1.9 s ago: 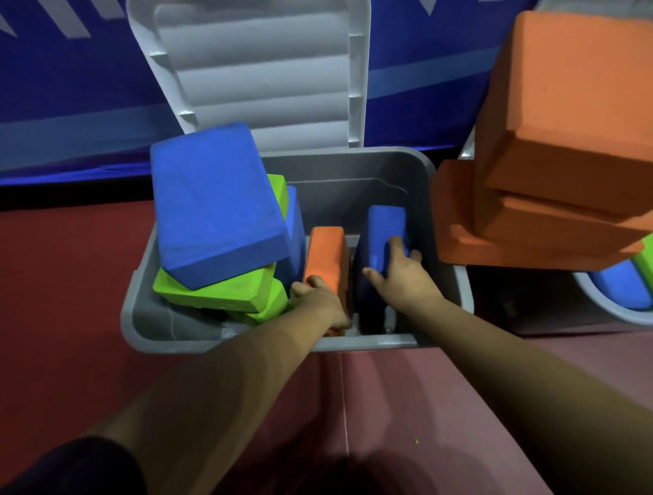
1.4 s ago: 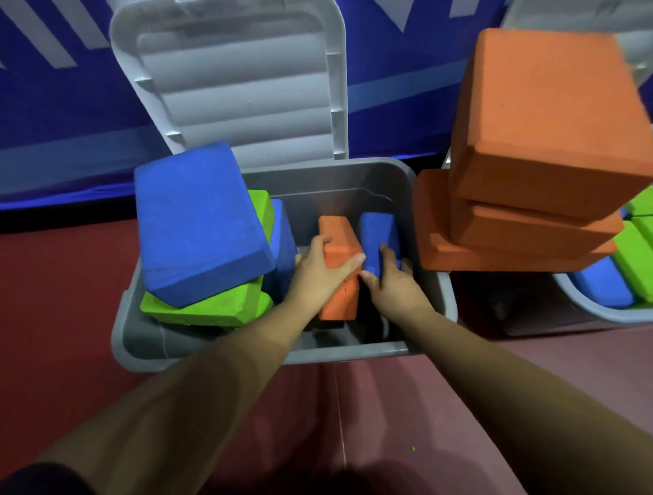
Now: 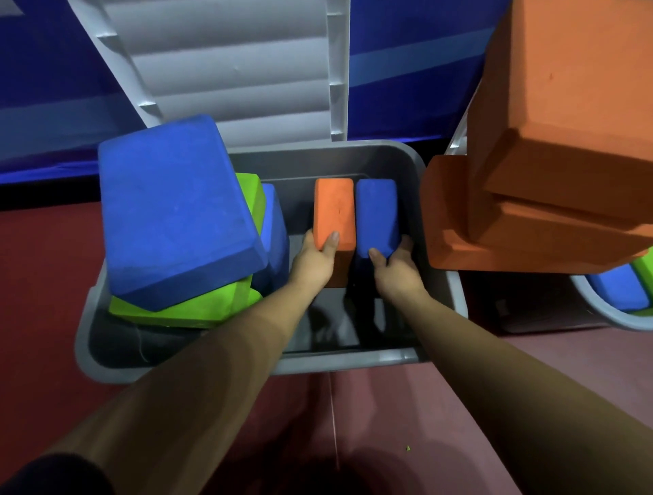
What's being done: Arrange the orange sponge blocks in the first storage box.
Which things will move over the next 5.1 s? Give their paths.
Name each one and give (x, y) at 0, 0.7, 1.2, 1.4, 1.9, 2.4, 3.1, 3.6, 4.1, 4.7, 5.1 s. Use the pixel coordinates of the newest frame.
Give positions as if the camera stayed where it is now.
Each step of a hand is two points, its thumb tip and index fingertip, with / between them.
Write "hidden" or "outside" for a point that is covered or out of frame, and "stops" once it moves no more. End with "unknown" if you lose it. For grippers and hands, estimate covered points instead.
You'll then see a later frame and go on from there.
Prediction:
orange sponge block: (335, 219) (330, 220) (317, 212) stops
blue sponge block: (377, 219) (373, 214) (370, 206) stops
blue sponge block: (179, 211) (179, 211) (187, 200) (189, 201) (312, 157) (334, 274) (339, 318) (337, 298) (342, 299) (339, 297) (337, 295)
green sponge block: (194, 304) (194, 304) (194, 304) (194, 304) (210, 243) (212, 240) (244, 222) (325, 168) (427, 262) (387, 315) (379, 282)
left hand: (339, 229)/(324, 234) (331, 246)/(309, 259) (201, 198)/(175, 166) (199, 214)/(115, 205) (208, 210)/(189, 198) (216, 255)/(144, 235) (228, 213)/(167, 225) (311, 229)/(315, 247) (337, 330)/(344, 268) stops
right hand: (376, 247)/(407, 233) (374, 241)/(406, 213) (225, 181)/(252, 215) (209, 230)/(240, 215) (312, 65)/(327, 25) (284, 171)/(314, 174) (308, 229)/(328, 239) (316, 100)/(367, 48) (359, 152)/(387, 129) (362, 249)/(366, 226) (379, 275)/(383, 237)

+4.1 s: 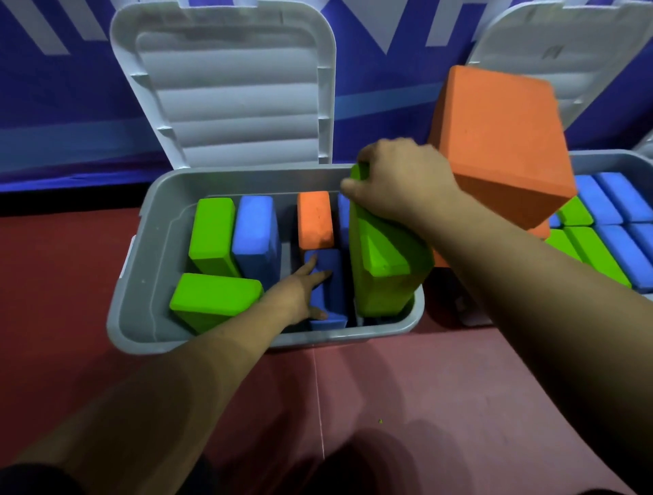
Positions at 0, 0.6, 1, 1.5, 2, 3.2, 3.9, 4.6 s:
blue sponge block: (328, 289) (325, 288) (324, 286) (311, 290) stops
green sponge block: (386, 250) (361, 298) (355, 270) (353, 289) stops
green sponge block: (214, 300) (214, 300) (214, 300) (214, 300) (202, 308) (232, 277) (246, 287) (254, 290)
blue sponge block: (256, 235) (256, 235) (256, 235) (256, 235) (256, 235) (256, 235) (256, 219) (279, 213)
left hand: (323, 316)/(329, 267) (322, 315)/(327, 265) (323, 316)/(328, 265) (241, 269)/(256, 257) (209, 328)/(208, 277) (270, 256)/(235, 252) (273, 279)/(244, 269) (267, 282)/(239, 276)
right hand: (342, 177)/(362, 161) (344, 250)/(347, 233) (357, 269)/(361, 242) (317, 266)/(326, 249) (245, 327)/(255, 295) (302, 292)/(301, 257) (268, 229)/(271, 209) (271, 216)/(301, 202)

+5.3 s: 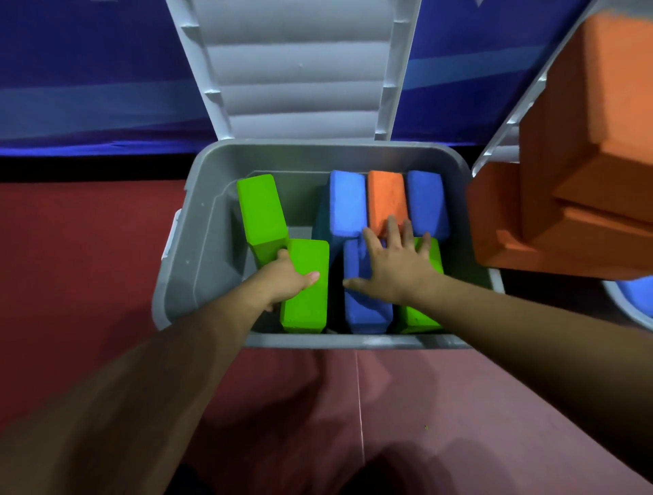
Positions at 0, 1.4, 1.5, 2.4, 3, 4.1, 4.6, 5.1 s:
green sponge block: (306, 285) (331, 297) stops
green sponge block: (263, 216) (263, 216) (263, 216) (263, 216) (263, 216) (260, 215) (294, 198) (304, 202)
orange sponge block: (597, 112) outside outside (292, 181) (280, 268) (299, 276) stops
left hand: (317, 274)/(287, 262) (588, 73)/(532, 127) (633, 94)/(563, 142) (240, 198)/(240, 216) (271, 240)/(271, 242) (253, 210)/(241, 237) (307, 200)/(269, 190) (308, 213)/(276, 184)
right hand: (345, 277)/(369, 225) outside outside (290, 102)/(322, 104) (274, 206)/(287, 193) (294, 257)/(329, 221) (293, 256)/(334, 220) (335, 252)/(381, 214)

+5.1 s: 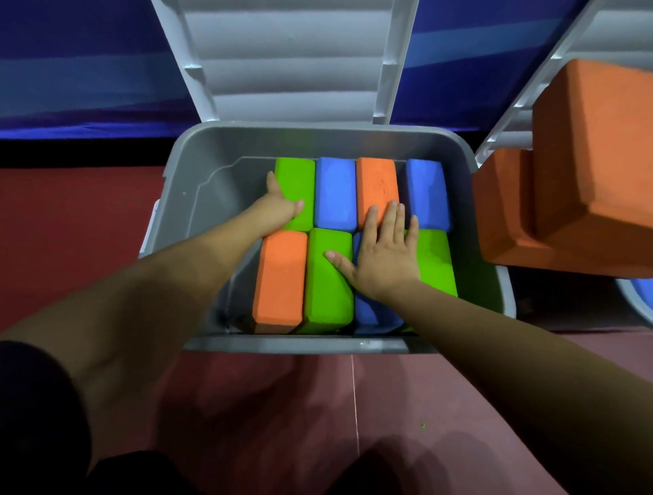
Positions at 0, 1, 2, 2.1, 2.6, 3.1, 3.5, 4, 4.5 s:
green sponge block: (296, 192) (282, 196) stops
orange sponge block: (596, 161) (596, 161) (507, 97) (491, 120) (467, 97) (237, 65) (201, 181) (241, 199) (218, 227)
orange sponge block: (520, 223) (520, 223) (642, 233) (614, 219) (650, 177) outside (304, 140) (299, 148) (191, 80)
left hand: (300, 203)/(266, 172) (336, 239)/(318, 201) (554, 127)/(506, 92) (557, 130)/(497, 96) (512, 111)/(472, 62) outside (200, 105)/(142, 68) (247, 193)/(230, 154) (181, 102)/(198, 123)
right hand: (329, 248)/(379, 205) (405, 233)/(423, 202) outside outside outside outside (315, 134)/(365, 82) (321, 136)/(353, 58) (223, 37)/outside

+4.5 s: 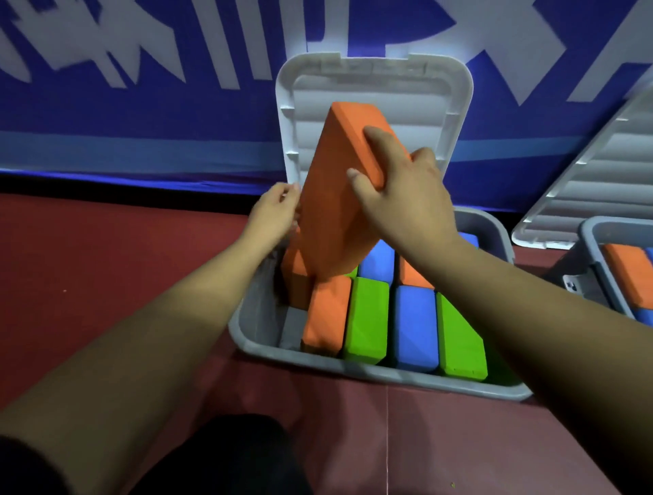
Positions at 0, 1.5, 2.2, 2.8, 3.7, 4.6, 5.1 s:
orange sponge block: (296, 267) (308, 236) stops
orange sponge block: (342, 192) (290, 308) (279, 304) (288, 311) (299, 305) stops
left hand: (299, 185)/(305, 197) (311, 261)/(302, 225) (306, 266)/(301, 239) (314, 274)/(303, 245) (309, 266)/(302, 240) (325, 277)/(332, 251) (329, 286)/(341, 255)
right hand: (352, 166)/(368, 125) (357, 265)/(376, 242) (366, 281)/(386, 260) (415, 282)/(443, 265) (352, 274)/(368, 251) (374, 282)/(380, 255) (378, 283)/(387, 254)

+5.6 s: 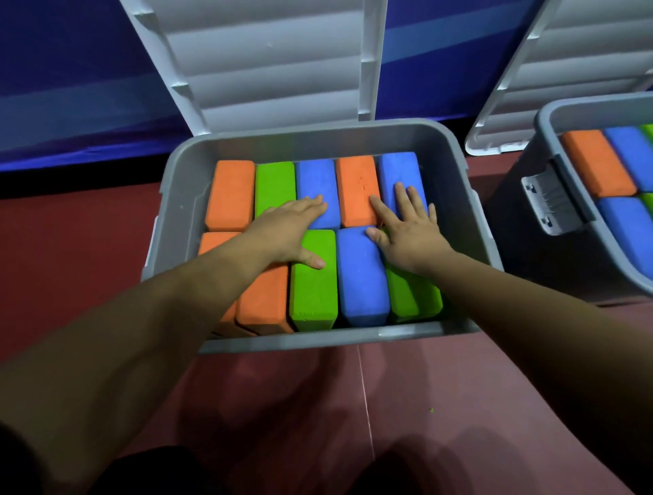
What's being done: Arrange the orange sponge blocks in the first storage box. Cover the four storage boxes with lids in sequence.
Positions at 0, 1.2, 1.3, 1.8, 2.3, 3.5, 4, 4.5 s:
white ribbed box lid: (265, 58) (265, 58) (265, 58) (265, 58) (265, 58) (263, 25) (273, 71) (274, 23)
left hand: (321, 265)/(323, 200) (372, 247)/(357, 200) (370, 245)/(355, 199) (289, 223)/(271, 188) (282, 225)/(268, 190) outside outside outside
right hand: (370, 228)/(376, 196) (383, 214)/(407, 184) (384, 216)/(406, 186) (374, 221)/(391, 187) (367, 221)/(384, 185) outside outside outside

